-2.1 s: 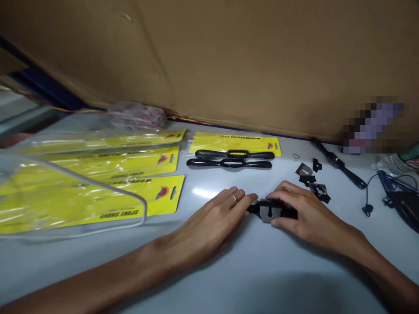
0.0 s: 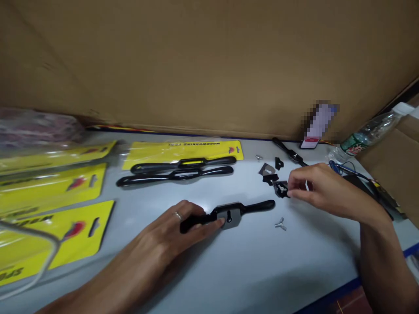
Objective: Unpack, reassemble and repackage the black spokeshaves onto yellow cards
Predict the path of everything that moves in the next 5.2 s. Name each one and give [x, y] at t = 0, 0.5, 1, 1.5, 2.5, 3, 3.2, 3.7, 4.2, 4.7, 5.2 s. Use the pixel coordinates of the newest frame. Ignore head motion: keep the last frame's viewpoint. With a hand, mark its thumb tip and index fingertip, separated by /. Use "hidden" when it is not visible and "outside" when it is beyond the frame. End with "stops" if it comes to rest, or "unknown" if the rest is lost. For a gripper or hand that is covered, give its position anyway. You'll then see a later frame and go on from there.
black blade cap: [279, 163] [279, 163] [279, 163] [291, 172] [227, 211] [227, 219] stops
left hand: [181, 233]/[225, 220] [182, 237]/[220, 225] [184, 234]/[223, 224] [183, 238]/[224, 222] [179, 236]/[217, 215] [180, 243]/[225, 222] [182, 239]/[225, 221] [185, 241]/[223, 222] [186, 238]/[224, 221] stops

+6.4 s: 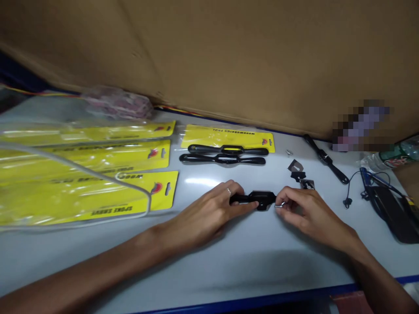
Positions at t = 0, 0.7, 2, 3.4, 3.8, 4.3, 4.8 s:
silver thumb screw: [280, 206] [266, 204] [261, 207] stops
left hand: [222, 209]/[259, 205] [234, 211]/[261, 203] [227, 210]/[261, 206] [224, 211]/[261, 204] [223, 213]/[261, 204] stops
right hand: [279, 208]/[280, 212] [267, 206]/[266, 205] [269, 210]/[263, 209] [270, 208]/[276, 217] [270, 210]/[273, 219] [272, 210]/[289, 234] [280, 204]/[275, 199]

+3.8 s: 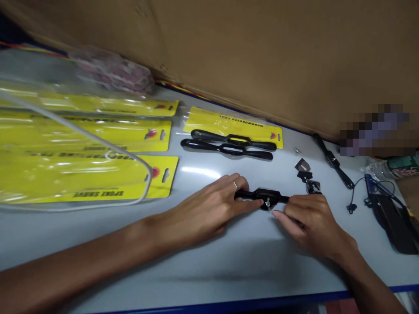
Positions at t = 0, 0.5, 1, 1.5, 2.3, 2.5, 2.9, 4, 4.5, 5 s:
black spokeshave body: [267, 195] [266, 200] [265, 198] [268, 197] [265, 198] [266, 198] [267, 201] [266, 201] [268, 202] [269, 204]
black blade cap: [267, 201] [266, 205] [265, 203] [267, 203] [266, 205] [266, 204] [267, 207] [266, 207] [266, 207] [269, 210]
right hand: [276, 211]/[276, 221] [279, 212]/[293, 238] [284, 205]/[279, 200] [275, 217]/[286, 235] [271, 211]/[268, 208] [269, 206]/[272, 213] [278, 208]/[264, 200] [278, 207]/[265, 198] [271, 212]/[272, 215] [289, 204]/[293, 211]

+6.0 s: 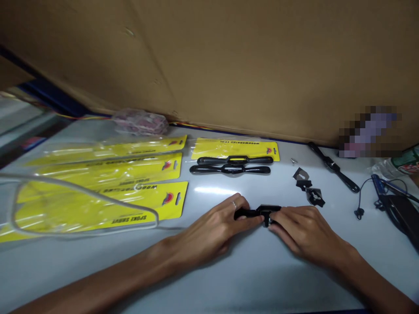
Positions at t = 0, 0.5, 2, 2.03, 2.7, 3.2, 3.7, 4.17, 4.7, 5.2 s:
left hand: [229, 226]/[265, 219] [229, 228]/[265, 221] [233, 220]/[261, 212] [234, 219]/[260, 211] [240, 214]/[256, 210] [255, 222]/[243, 220] [255, 225]/[243, 220] [255, 226]/[244, 229] [254, 226]/[248, 232] [254, 222]/[249, 227]
right hand: [272, 223]/[273, 224] [270, 223]/[278, 229] [289, 214]/[289, 214] [289, 215]/[289, 214] [278, 219]/[285, 218] [277, 218]/[278, 219] [279, 212]/[282, 219] [263, 226]/[274, 240] [264, 224]/[275, 241] [262, 221]/[279, 240]

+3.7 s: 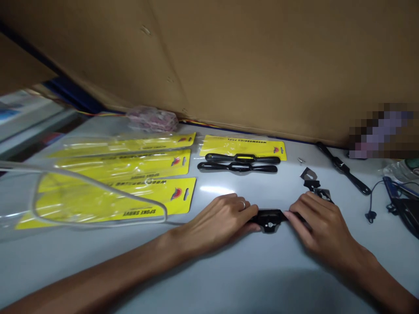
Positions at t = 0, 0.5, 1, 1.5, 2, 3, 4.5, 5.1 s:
left hand: [262, 225]/[250, 219] [262, 226]/[250, 228] [261, 225]/[255, 231] [262, 221]/[256, 227] [248, 230]/[256, 231] [261, 223]/[249, 224] [258, 220]/[249, 228] [256, 218]/[247, 225]
right hand: [287, 212]/[290, 220] [269, 226]/[280, 240] [271, 224]/[282, 242] [270, 220]/[286, 241] [273, 222]/[286, 235] [281, 220]/[282, 217] [265, 227]/[275, 235] [286, 212]/[284, 209]

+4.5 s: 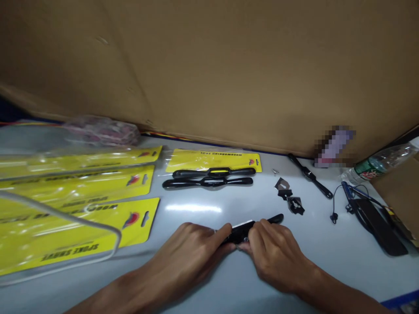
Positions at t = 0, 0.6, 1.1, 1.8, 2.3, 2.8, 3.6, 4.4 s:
black spokeshave body: [241, 231] [244, 228] [290, 170] [298, 179] stops
black blade cap: [242, 235] [247, 233] [290, 174] [300, 183] stops
silver thumb screw: [245, 240] [245, 236] [275, 205] [299, 181] hidden hidden hidden hidden
black spokeshave body: [212, 182] [212, 182] [212, 182] [210, 185] [234, 210] [237, 219] stops
slotted steel blade: [295, 204] [295, 204] [295, 204] [295, 204] [294, 204] [294, 204] [306, 211] [291, 213]
left hand: [232, 237]/[223, 247] [230, 235]/[220, 244] [214, 214]/[219, 194] [202, 192]/[202, 186] [217, 218]/[224, 216] [226, 225]/[228, 212] [222, 223]/[226, 212] [224, 227]/[229, 215]
right hand: [239, 242]/[251, 249] [261, 224]/[260, 221] [299, 183]/[299, 184] [309, 192]/[311, 198] [294, 207]/[298, 205] [298, 202]/[297, 208] [310, 191]/[303, 190] [288, 215]/[294, 213]

